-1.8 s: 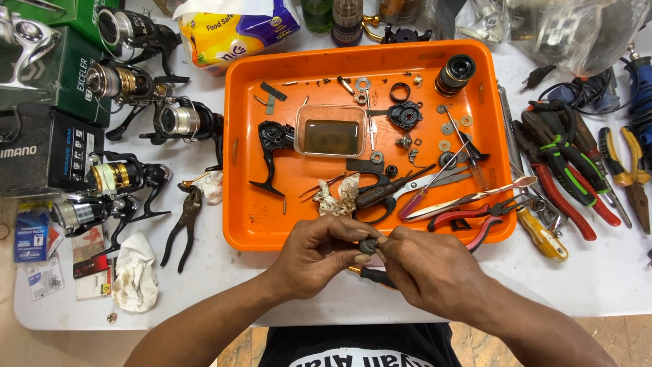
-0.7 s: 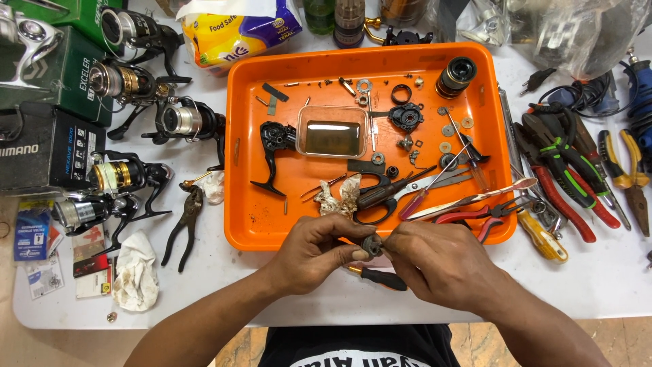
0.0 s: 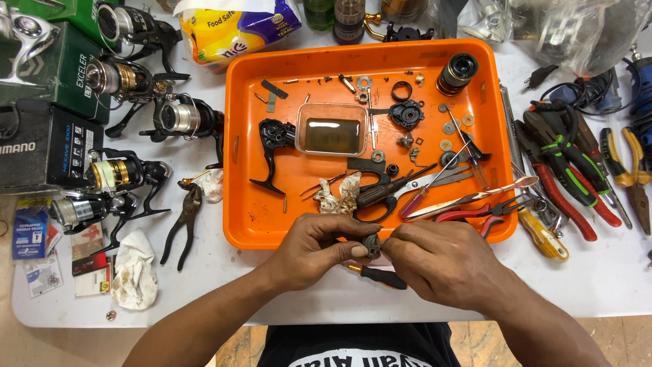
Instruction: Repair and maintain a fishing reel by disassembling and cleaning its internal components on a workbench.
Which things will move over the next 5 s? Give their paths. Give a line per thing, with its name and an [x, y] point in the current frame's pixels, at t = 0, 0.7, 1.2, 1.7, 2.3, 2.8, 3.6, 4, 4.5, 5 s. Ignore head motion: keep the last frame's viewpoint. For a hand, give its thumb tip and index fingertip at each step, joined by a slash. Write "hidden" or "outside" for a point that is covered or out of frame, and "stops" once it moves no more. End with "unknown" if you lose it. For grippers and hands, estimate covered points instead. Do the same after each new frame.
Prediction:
small grey metal reel gear: [371, 245] [371, 243] [370, 240] [370, 239] [367, 235] [367, 237] [366, 234] [369, 237] [362, 231] [362, 236]
yellow and black utility knife: hidden hidden hidden hidden hidden hidden hidden [427, 266] [430, 244] [429, 247]
left hand: [365, 250]/[375, 228] [365, 251]/[376, 230] [362, 248]/[374, 226] [362, 245]/[371, 226] [360, 245]/[366, 224] [361, 245]/[368, 226] [364, 243]/[367, 222] [366, 247]/[370, 226] [356, 237]/[362, 216] [358, 240]/[367, 220]
right hand: [395, 246]/[388, 248] [401, 242]/[388, 245] [393, 247]/[388, 246] [393, 249]/[392, 250] [386, 251]/[389, 247] [384, 246]/[390, 246] [388, 239]/[396, 250] [383, 249]/[400, 254] [387, 241]/[388, 235] [386, 246]/[381, 240]

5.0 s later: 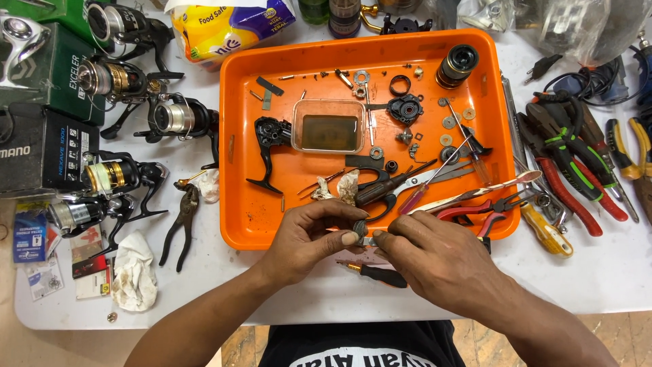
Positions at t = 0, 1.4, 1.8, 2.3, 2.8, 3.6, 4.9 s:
small grey metal reel gear: [360, 233] [356, 226] [360, 230] [374, 249] [373, 248] [365, 245] [367, 243]
yellow and black utility knife: [428, 244] [430, 246] [437, 252] [430, 266] [431, 263] [427, 258] [436, 257]
left hand: [356, 237]/[365, 217] [345, 225]/[355, 208] [350, 237]/[358, 214] [368, 259]/[359, 250] [368, 260]/[356, 250] [366, 258]/[362, 240] [367, 254]/[366, 238]
right hand: [384, 243]/[379, 237] [386, 245]/[394, 224] [401, 246]/[396, 223] [386, 255]/[389, 245] [390, 254]/[383, 240] [381, 251]/[379, 239] [382, 247]/[390, 240]

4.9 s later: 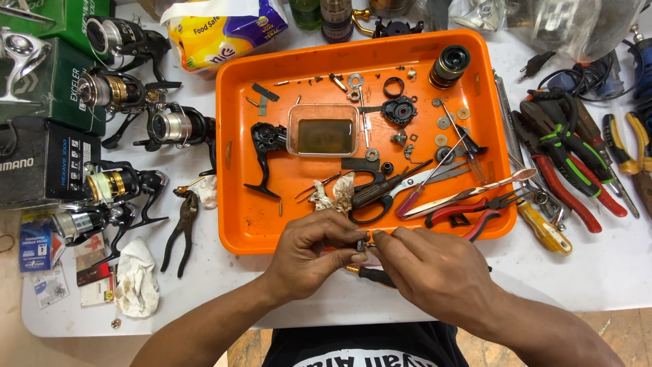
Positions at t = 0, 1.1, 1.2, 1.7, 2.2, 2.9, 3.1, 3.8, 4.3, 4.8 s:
small grey metal reel gear: [362, 245] [363, 248] [360, 245] [360, 244] [363, 247] [357, 253] [356, 254] [352, 257] [353, 243] [358, 247]
yellow and black utility knife: [430, 258] [426, 263] [427, 262] [431, 246] [441, 249] [438, 244] [436, 247] [436, 246] [430, 252] [423, 262]
left hand: [362, 256]/[361, 240] [361, 255]/[365, 236] [358, 255]/[361, 238] [356, 256]/[357, 238] [359, 254]/[359, 240] [356, 249]/[358, 242] [357, 250]/[359, 243] [354, 252]/[354, 249] [342, 246]/[349, 230] [352, 259]/[344, 247]
right hand: [376, 248]/[384, 241] [382, 257]/[381, 256] [386, 252]/[381, 246] [378, 251]/[382, 244] [386, 250]/[391, 253] [383, 251]/[391, 251] [384, 252]/[385, 249] [380, 258]/[388, 260] [388, 249]/[388, 233] [375, 259]/[377, 248]

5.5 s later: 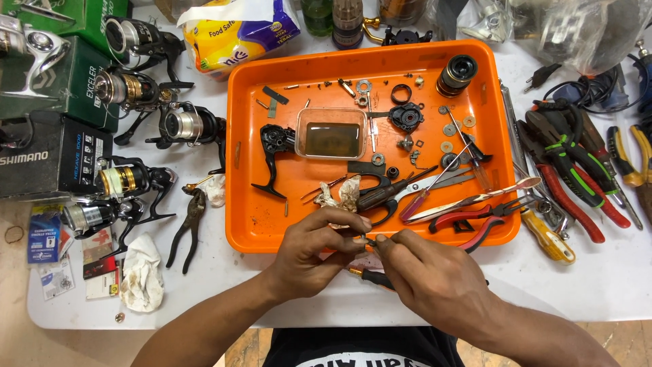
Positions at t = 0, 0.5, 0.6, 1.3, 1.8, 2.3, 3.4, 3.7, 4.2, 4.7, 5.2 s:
small grey metal reel gear: [361, 240] [361, 238] [362, 239] [357, 236] [369, 259] [369, 249] [360, 247] stops
yellow and black utility knife: [428, 263] [434, 261] [433, 261] [432, 251] [425, 269] [427, 256] [437, 254] [440, 258] stops
left hand: [361, 250]/[358, 250] [362, 249]/[360, 249] [362, 250]/[362, 249] [355, 246]/[353, 233] [364, 258]/[368, 224] [367, 263]/[371, 241] [363, 265]/[364, 243] [364, 263]/[361, 243] [370, 263]/[364, 247] [366, 265]/[364, 245] [365, 264]/[359, 244]
right hand: [382, 253]/[385, 247] [383, 245]/[387, 244] [384, 245]/[389, 248] [395, 250]/[397, 236] [383, 262]/[371, 244] [388, 253]/[389, 240] [394, 252]/[380, 239] [395, 247]/[382, 239] [384, 256]/[384, 245] [385, 252]/[382, 244] [383, 252]/[378, 241]

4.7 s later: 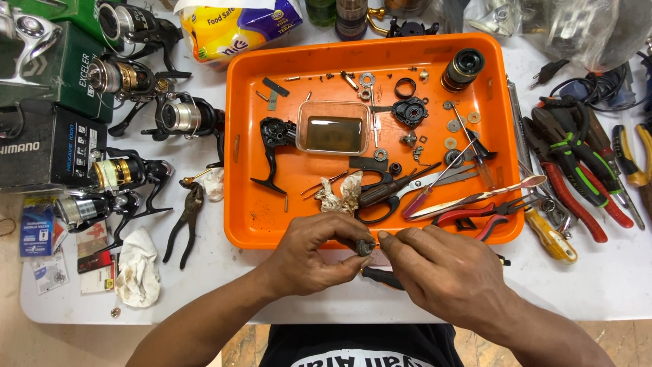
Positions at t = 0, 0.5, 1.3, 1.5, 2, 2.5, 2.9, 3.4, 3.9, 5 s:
left hand: [369, 261]/[367, 240] [368, 259]/[362, 240] [363, 256]/[367, 230] [367, 259]/[368, 236] [365, 253]/[369, 235] [364, 251]/[370, 229] [361, 245]/[369, 225] [364, 245]/[367, 226] [364, 244]/[369, 226] [366, 251]/[372, 230]

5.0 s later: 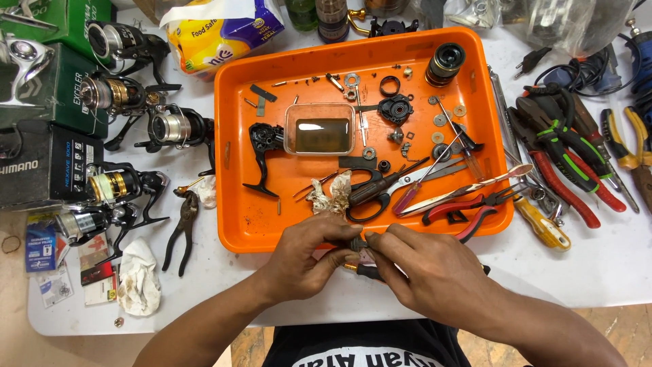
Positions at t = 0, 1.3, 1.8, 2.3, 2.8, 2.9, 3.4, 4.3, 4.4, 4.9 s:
small grey metal reel gear: [357, 244] [349, 240] [344, 249] [345, 250] [345, 243] [345, 242] [346, 235] [350, 248] stops
yellow and black utility knife: [428, 258] [420, 247] [413, 253] [413, 255] [420, 259] [418, 261] [421, 252] [422, 246] [421, 245] [421, 258]
left hand: [355, 252]/[358, 231] [349, 248]/[349, 230] [349, 257]/[349, 237] [344, 253]/[351, 237] [341, 256]/[359, 243] [342, 256]/[361, 244] [343, 247]/[337, 230] [348, 256]/[345, 246] [350, 257]/[346, 240] [346, 257]/[347, 232]
right hand: [376, 254]/[374, 247] [380, 241]/[380, 229] [374, 246]/[371, 240] [366, 247]/[367, 245] [376, 255]/[378, 254] [379, 257]/[378, 255] [381, 257]/[377, 240] [368, 251]/[354, 219] [368, 250]/[359, 215] [385, 258]/[387, 247]

